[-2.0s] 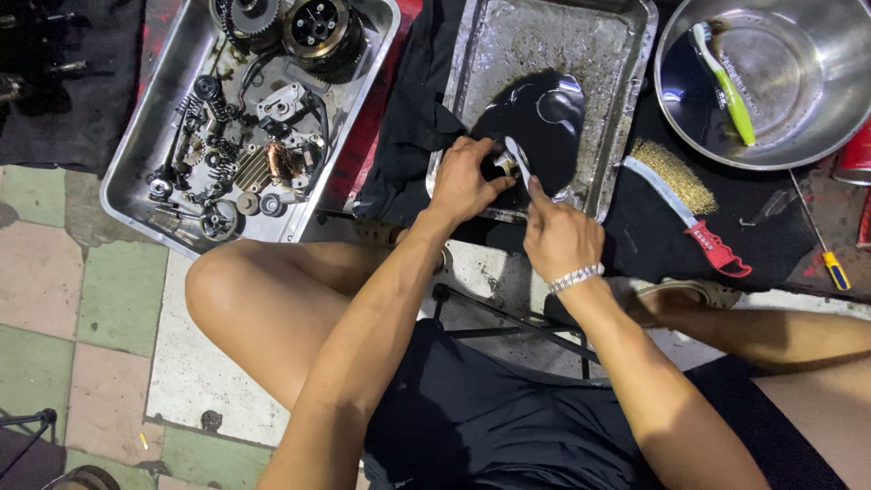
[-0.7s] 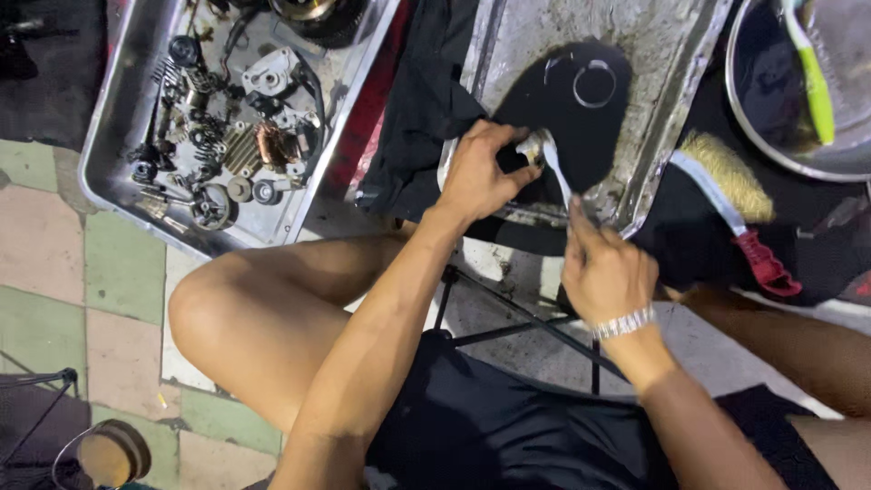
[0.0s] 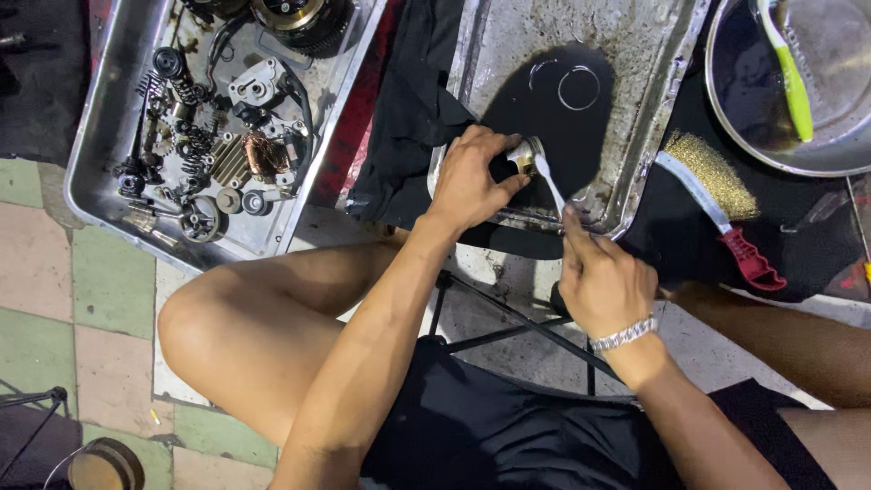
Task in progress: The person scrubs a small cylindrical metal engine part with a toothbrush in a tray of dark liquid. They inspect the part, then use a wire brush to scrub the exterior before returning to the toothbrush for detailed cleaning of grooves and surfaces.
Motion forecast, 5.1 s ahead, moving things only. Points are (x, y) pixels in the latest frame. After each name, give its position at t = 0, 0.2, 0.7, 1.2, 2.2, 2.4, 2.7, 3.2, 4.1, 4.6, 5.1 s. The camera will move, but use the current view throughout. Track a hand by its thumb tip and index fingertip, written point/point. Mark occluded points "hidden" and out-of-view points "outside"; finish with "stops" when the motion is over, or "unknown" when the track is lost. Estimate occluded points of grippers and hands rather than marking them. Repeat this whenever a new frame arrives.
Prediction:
white toothbrush: (559, 206) (552, 174) (552, 186) (552, 200) (543, 173) (554, 203) (547, 190) (557, 207) (582, 196) (552, 195) (567, 203)
right hand: (569, 239)/(566, 203) (559, 217)/(556, 180) (561, 226)/(559, 185) (558, 235)/(556, 198) (551, 207)/(546, 172) (560, 235)/(558, 199) (554, 232)/(552, 190) (564, 244)/(561, 202) (586, 219)/(587, 191) (560, 228)/(558, 195) (574, 237)/(574, 200)

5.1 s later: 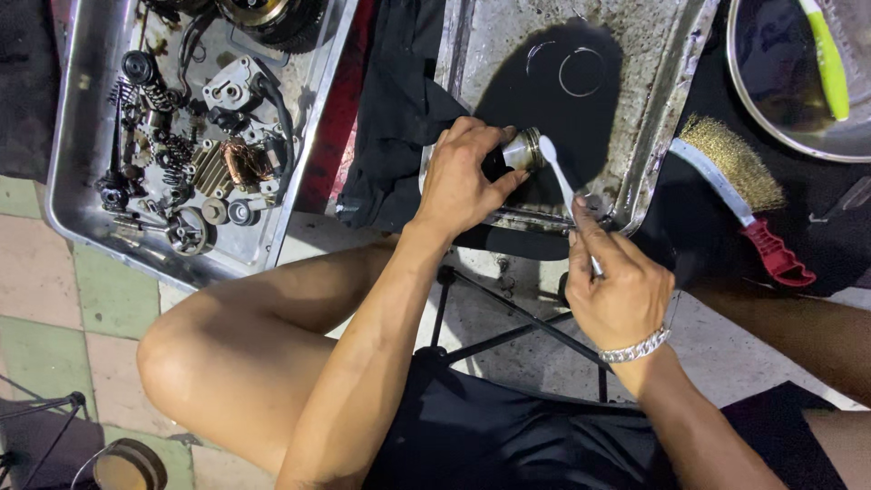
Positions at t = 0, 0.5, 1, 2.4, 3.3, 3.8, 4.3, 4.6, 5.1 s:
small cylindrical metal piston: (521, 150) (519, 149) (525, 147) (520, 143) (524, 152) (524, 157) (526, 164) (525, 166) (528, 172)
white toothbrush: (570, 203) (559, 202) (559, 200) (555, 191) (570, 202) (590, 193) (569, 168) (570, 185) (574, 197)
left hand: (521, 181)/(508, 132) (522, 178)/(511, 129) (525, 177)/(514, 130) (521, 172)/(508, 126) (522, 181)/(508, 133) (520, 186)/(513, 138) (517, 198)/(514, 151) (518, 194)/(510, 150) (520, 202)/(513, 158)
right hand: (577, 239)/(578, 200) (564, 239)/(563, 203) (561, 237)/(561, 198) (563, 232)/(562, 194) (574, 238)/(578, 202) (585, 221)/(599, 197) (575, 195)/(583, 197) (581, 217)/(593, 209) (781, 227)/(787, 220)

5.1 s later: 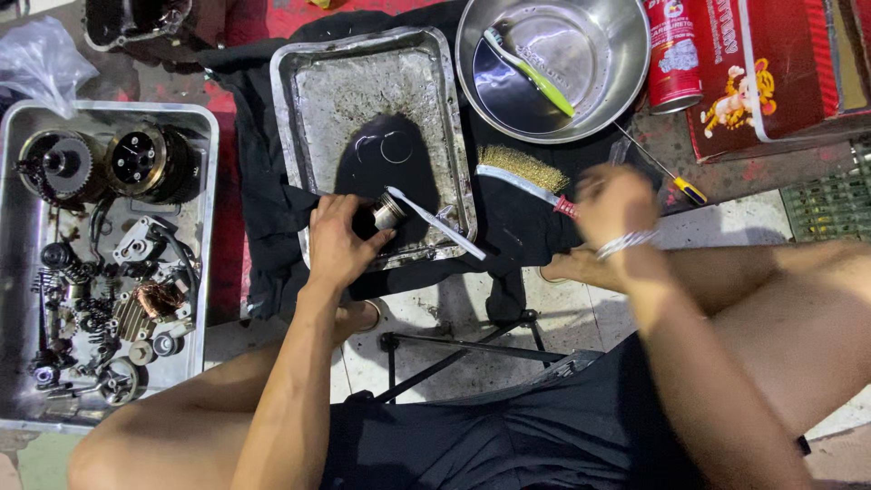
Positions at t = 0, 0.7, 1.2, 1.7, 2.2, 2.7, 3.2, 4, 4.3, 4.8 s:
thin screwdriver with yellow and black handle: (663, 167) (538, 209) (430, 245) (428, 238) (425, 237) (421, 236) (426, 239) stops
left hand: (391, 237)/(370, 207) (388, 233)/(365, 204) (383, 226)/(368, 195) (384, 222)/(368, 192) (386, 222)/(365, 189) (385, 221)/(362, 188) (385, 222)/(364, 189) stops
right hand: (586, 186)/(590, 179) (656, 199)/(676, 198) (449, 266)/(440, 243) (451, 263)/(434, 239) (450, 263)/(430, 240) (445, 261)/(425, 238) (447, 264)/(429, 240) stops

